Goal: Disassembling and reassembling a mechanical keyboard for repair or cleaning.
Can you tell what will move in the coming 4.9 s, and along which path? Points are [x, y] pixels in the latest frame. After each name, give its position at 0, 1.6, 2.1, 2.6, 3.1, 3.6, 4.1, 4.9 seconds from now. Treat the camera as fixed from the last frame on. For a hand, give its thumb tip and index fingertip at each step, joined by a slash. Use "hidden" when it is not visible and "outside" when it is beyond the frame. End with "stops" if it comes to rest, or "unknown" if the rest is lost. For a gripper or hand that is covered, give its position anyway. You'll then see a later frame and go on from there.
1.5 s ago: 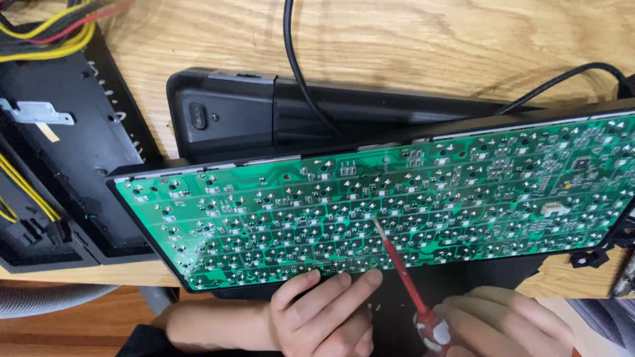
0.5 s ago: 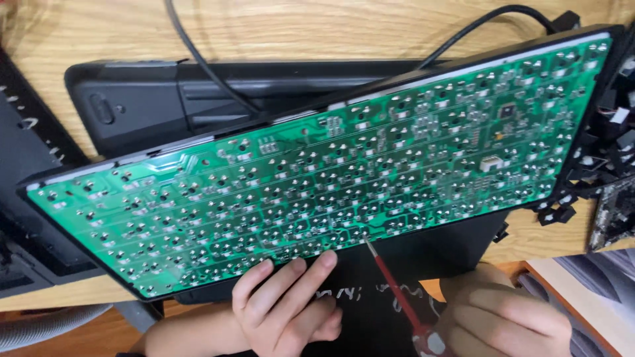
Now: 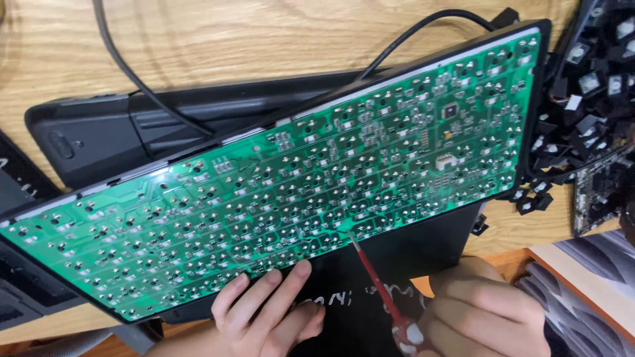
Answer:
mechanical keyboard with green circuit board: [283, 188] [314, 183] [314, 159] [293, 166] [281, 161] [277, 158] [277, 158] [266, 153]
red screwdriver: [399, 319] [493, 271] [493, 290] [510, 301] [585, 273] outside outside outside
left hand: [320, 306]/[304, 302] [317, 312]/[338, 298] [340, 292]/[330, 290] [327, 284]/[322, 283] [323, 282]/[318, 276] [323, 274]/[324, 272] [324, 275]/[325, 268] [317, 272]/[313, 265]
right hand: [403, 328]/[429, 316] [521, 294]/[516, 277] [477, 284]/[515, 303] [512, 291]/[543, 300] [594, 300]/[621, 287] outside outside outside

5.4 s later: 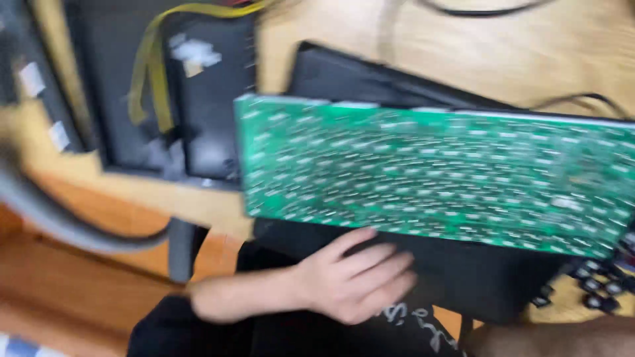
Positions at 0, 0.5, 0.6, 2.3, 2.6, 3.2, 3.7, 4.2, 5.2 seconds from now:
mechanical keyboard with green circuit board: [437, 177] [435, 158] [440, 160] [455, 137] [455, 137] [437, 132] [450, 142] [410, 131] [390, 170]
left hand: [389, 281]/[403, 267] [396, 287]/[400, 276] [392, 293]/[394, 279] [104, 161]/[88, 160] [131, 170]/[98, 163] [287, 209]/[295, 182] [282, 188]/[257, 135] [218, 137]/[193, 79] [243, 119]/[242, 83]
right hand: outside/[632, 294] outside outside unknown

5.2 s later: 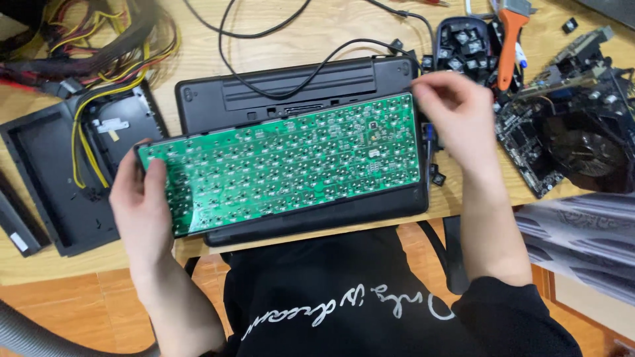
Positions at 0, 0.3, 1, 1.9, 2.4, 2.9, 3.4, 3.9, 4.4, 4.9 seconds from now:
mechanical keyboard with green circuit board: [286, 164] [283, 163] [222, 179] stops
black plastic keyboard back cover: hidden hidden hidden [93, 29] [103, 20] [112, 29] [172, 90] [269, 182] [321, 216] [323, 196]
black keyboard cable with white connector: [402, 13] [402, 13] [402, 13] outside [411, 6] [376, 22] [384, 9] [370, 4] [361, 29] [292, 111]
left hand: [153, 163]/[147, 143] [160, 158]/[140, 137] outside [9, 84]/[24, 82] [20, 84]/[27, 83] [1, 84]/[28, 77] [81, 176]/[78, 147] [191, 297]/[191, 239] [291, 232]/[306, 178] [296, 195]/[304, 153]
right hand: [416, 93]/[414, 84] [446, 56]/[447, 51] [415, 49]/[420, 41] [433, 29]/[433, 9] [426, 75]/[424, 62] [411, 99]/[410, 83] [417, 89]/[412, 68] [417, 85]/[419, 59] [397, 109]/[394, 89] [375, 186]/[364, 166]

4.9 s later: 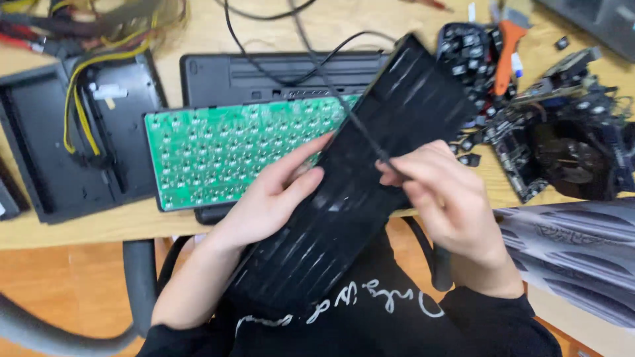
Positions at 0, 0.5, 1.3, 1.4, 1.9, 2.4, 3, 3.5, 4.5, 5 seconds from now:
black plastic keyboard back cover: [347, 183] [377, 183] [361, 182] [365, 183] [375, 173] [379, 164] [380, 168] [419, 162] [394, 156] [233, 112]
black keyboard cable with white connector: [332, 89] [294, 126] [256, 144] [255, 141] [266, 130] [260, 139] [262, 144] [245, 170] [254, 160] [295, 38]
left hand: [321, 180]/[330, 139] [339, 181]/[352, 146] [317, 176]/[323, 169] [318, 174]/[326, 171] [327, 173]/[337, 184] [313, 169]/[340, 163] [335, 194]/[343, 165] [332, 212]/[344, 188] [313, 190]/[319, 194] [219, 40]/[218, 44]
right hand: [412, 173]/[402, 151] [383, 194]/[362, 170] [425, 176]/[440, 164] [425, 176]/[440, 165] [356, 199]/[365, 184] [347, 186]/[352, 181] [341, 193]/[350, 190] [343, 207]/[351, 205] [420, 192]/[458, 181] [443, 142]/[455, 129]

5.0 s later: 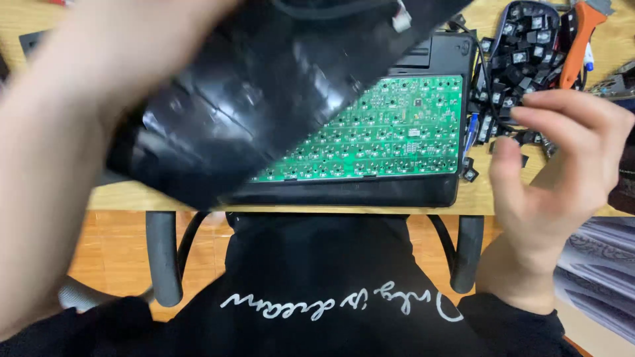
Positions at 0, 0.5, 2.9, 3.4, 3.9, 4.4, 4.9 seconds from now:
mechanical keyboard with green circuit board: [372, 139] [372, 139] [372, 139] [372, 139] [318, 143] [356, 242] [334, 199]
black plastic keyboard back cover: [268, 84] hidden hidden [268, 18] stops
right hand: [497, 140]/[516, 127] [499, 135]/[498, 128] [449, 158]/[467, 110] [471, 175]/[469, 151] [472, 166]/[472, 152] [628, 194]/[541, 145] [528, 185]/[512, 140]

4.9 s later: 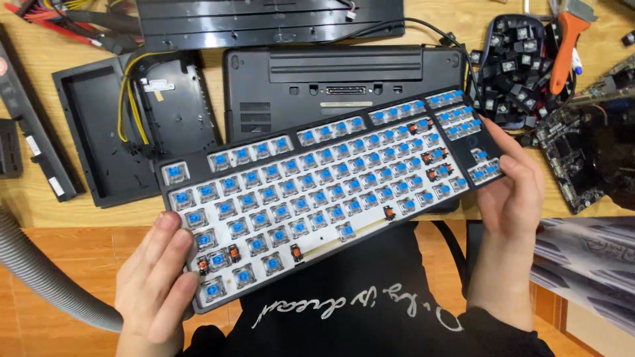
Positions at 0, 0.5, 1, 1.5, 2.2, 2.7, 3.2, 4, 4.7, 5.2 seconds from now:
mechanical keyboard with green circuit board: [332, 188] [346, 143] [337, 144] [327, 164] [325, 148] stops
black plastic keyboard back cover: [270, 22] [270, 22] [270, 22] [270, 22] [270, 22] outside outside [292, 54] [286, 64] [317, 116]
black keyboard cable with white connector: [347, 6] [347, 6] [347, 6] [347, 6] [347, 6] outside outside [386, 33] [392, 55] [403, 108]
left hand: [195, 267]/[184, 268] [187, 177]/[173, 148] [180, 173]/[162, 147] [190, 189]/[181, 182] outside outside [134, 14]/outside [156, 92]/[110, 69] [165, 105]/[123, 87] [168, 137]/[133, 137]
right hand: [506, 160]/[486, 123] [489, 161]/[493, 117] [484, 150]/[501, 121] [464, 152]/[468, 148] outside outside outside [422, 82]/[423, 71] [436, 104]/[424, 105] [426, 151]/[423, 137]

